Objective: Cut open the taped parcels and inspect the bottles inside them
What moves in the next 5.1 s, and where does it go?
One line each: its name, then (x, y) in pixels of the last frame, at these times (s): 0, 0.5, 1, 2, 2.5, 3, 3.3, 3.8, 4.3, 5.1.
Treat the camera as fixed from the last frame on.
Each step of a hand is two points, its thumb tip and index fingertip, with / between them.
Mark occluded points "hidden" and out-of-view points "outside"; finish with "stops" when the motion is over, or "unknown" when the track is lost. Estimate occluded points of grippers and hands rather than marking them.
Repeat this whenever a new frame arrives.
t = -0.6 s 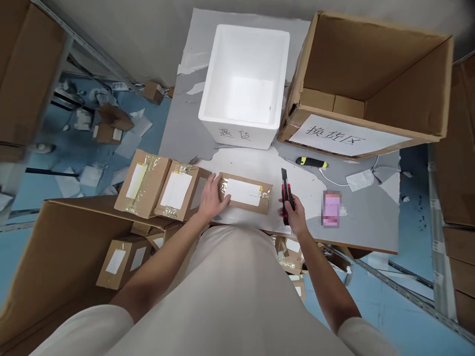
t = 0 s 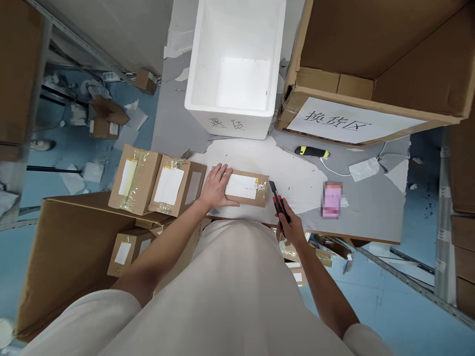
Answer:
red and black utility knife: (281, 207) (282, 210) (282, 224) (277, 199) (270, 215) (276, 192) (276, 189) (238, 186) (252, 189) (289, 206)
left hand: (239, 204)/(232, 169) (239, 204)/(233, 170) (239, 203)/(233, 170) (217, 196)/(220, 194) (221, 214)/(220, 200) (220, 192)/(218, 186) (231, 203)/(235, 195) (230, 203)/(237, 195) (227, 202)/(237, 196) (236, 204)/(237, 186)
right hand: (280, 214)/(284, 199) (281, 219)/(281, 202) (282, 234)/(280, 216) (273, 205)/(275, 201) (267, 218)/(269, 214) (274, 199)/(276, 192) (273, 197)/(275, 189) (243, 189)/(233, 178) (260, 192)/(247, 182) (289, 215)/(297, 197)

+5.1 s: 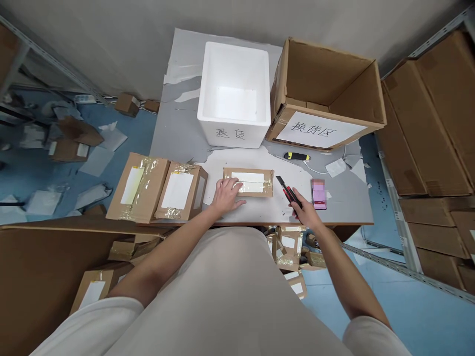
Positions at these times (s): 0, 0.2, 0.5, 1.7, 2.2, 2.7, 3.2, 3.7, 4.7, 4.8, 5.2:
red and black utility knife: (290, 196) (286, 196) (279, 193) (280, 220) (272, 214) (274, 186) (264, 173) (266, 215) (283, 185) (283, 188) (281, 189)
left hand: (244, 202)/(244, 184) (244, 201)/(241, 172) (246, 199)/(241, 172) (247, 199)/(241, 173) (241, 189)/(235, 167) (229, 198)/(229, 191) (233, 209)/(231, 199) (246, 170)/(245, 160) (245, 200)/(243, 171) stops
right hand: (293, 203)/(295, 189) (286, 202)/(287, 190) (284, 202)/(285, 188) (283, 216)/(291, 203) (273, 197)/(274, 196) (276, 172)/(277, 171) (267, 171)/(269, 170) (267, 217)/(265, 213) (282, 193)/(286, 183) (282, 199)/(287, 188) (281, 200)/(284, 189)

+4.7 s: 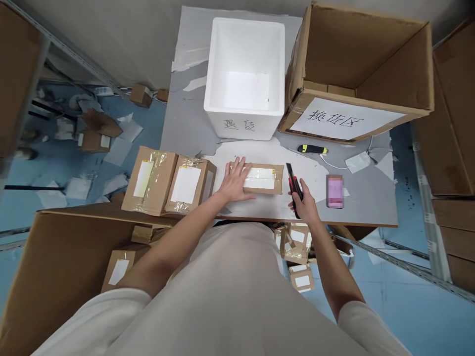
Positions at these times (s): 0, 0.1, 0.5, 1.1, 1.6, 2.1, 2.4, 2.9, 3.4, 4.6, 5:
red and black utility knife: (295, 189) (294, 192) (291, 192) (291, 194) (297, 212) (291, 194) (275, 217) stops
left hand: (253, 196)/(251, 166) (255, 199)/(254, 165) (256, 195)/(253, 166) (255, 194)/(253, 167) (255, 195)/(253, 167) (251, 197)/(251, 176) (244, 199)/(251, 187) (243, 200)/(251, 188) (235, 196)/(237, 167) (237, 202)/(238, 163) (234, 185)/(236, 162)
right hand: (293, 190)/(298, 179) (293, 197)/(298, 184) (291, 198)/(295, 186) (294, 201)/(294, 187) (300, 219)/(295, 204) (287, 198)/(292, 188) (291, 189)/(301, 178) (265, 168)/(266, 164) (261, 186)/(260, 174) (271, 198)/(280, 165) (277, 197)/(286, 169)

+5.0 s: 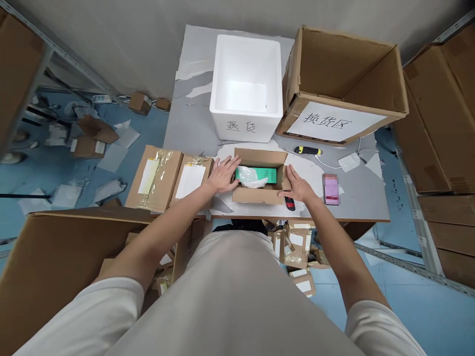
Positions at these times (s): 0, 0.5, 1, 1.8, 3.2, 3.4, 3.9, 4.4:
small cardboard parcel: (259, 177) (257, 178) (252, 174) (250, 171) (244, 170) stops
green and white product box: (260, 176) (260, 176) (255, 175) (252, 171) (256, 199) (248, 199) (254, 200) (254, 201)
left hand: (237, 181)/(240, 160) (238, 191)/(238, 160) (238, 197)/(238, 158) (239, 196)/(237, 159) (248, 206)/(241, 184) (250, 213)/(245, 192) (256, 211)/(252, 191) (256, 211)/(252, 194)
right hand: (278, 194)/(286, 167) (277, 193)/(283, 168) (270, 179)/(266, 174) (255, 181)/(257, 167) (276, 215)/(281, 192) (270, 215)/(278, 190) (256, 209)/(254, 192) (256, 210)/(257, 196)

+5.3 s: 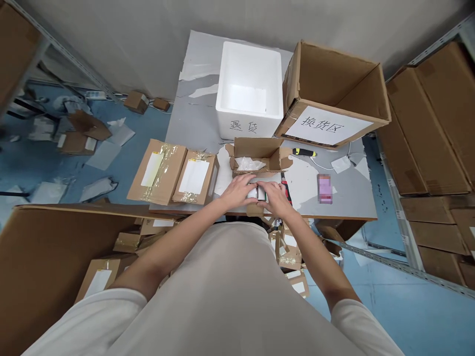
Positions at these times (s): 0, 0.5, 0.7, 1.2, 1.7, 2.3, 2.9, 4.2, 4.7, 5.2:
green and white product box: (256, 195) (256, 196) (256, 194) (254, 195) (253, 194) (263, 203) stops
light green bottle: hidden (255, 193) (255, 193) (253, 192) (257, 191) (275, 153) (279, 154) (272, 146) (272, 154) (281, 168)
left hand: (258, 202)/(259, 187) (249, 204)/(250, 197) (249, 205)/(252, 188) (253, 203)/(254, 184) (256, 203)/(253, 183) (248, 193)/(246, 168) (252, 178)/(259, 178) (243, 171)/(261, 170) (249, 177)/(254, 167) (263, 216)/(261, 191)
right hand: (259, 201)/(256, 183) (259, 205)/(262, 192) (257, 203)/(261, 190) (250, 197)/(257, 188) (259, 196)/(261, 185) (310, 118)/(297, 114) (314, 116)/(296, 109) (308, 110)/(297, 109) (306, 120)/(293, 113) (308, 151)/(311, 143)

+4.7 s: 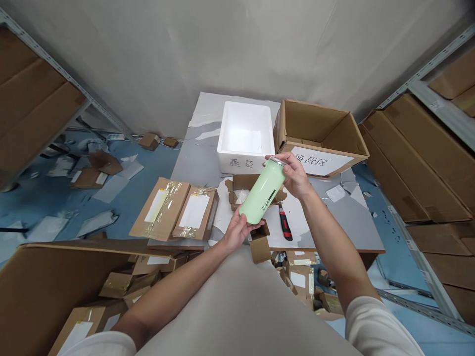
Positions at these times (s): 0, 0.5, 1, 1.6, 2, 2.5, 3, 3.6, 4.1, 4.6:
small cardboard parcel: (245, 188) (245, 188) (245, 188) (245, 188) (245, 188) (245, 188) (245, 188) (245, 188) (245, 188) (261, 178)
green and white product box: (259, 235) (258, 238) (249, 233) (250, 229) (248, 229) (255, 229) (254, 226) (254, 225) (252, 227) (283, 211)
light green bottle: (263, 192) (273, 203) (262, 221) (251, 226) (251, 226) hidden hidden hidden hidden hidden
left hand: (244, 213)/(250, 202) (260, 251)/(258, 224) (254, 240)/(248, 219) (253, 239)/(246, 221) (253, 240)/(245, 219) (246, 249)/(250, 228) (249, 239)/(247, 224) (248, 238)/(250, 220) (240, 221)/(245, 206) (239, 205)/(249, 203)
right hand: (286, 168)/(278, 160) (294, 189)/(297, 181) (268, 229)/(277, 211) (249, 235)/(254, 216) (253, 241)/(253, 223) (271, 244)/(255, 229) (255, 225)/(252, 215) (256, 221)/(251, 213) (256, 238)/(253, 224) (288, 223)/(291, 206)

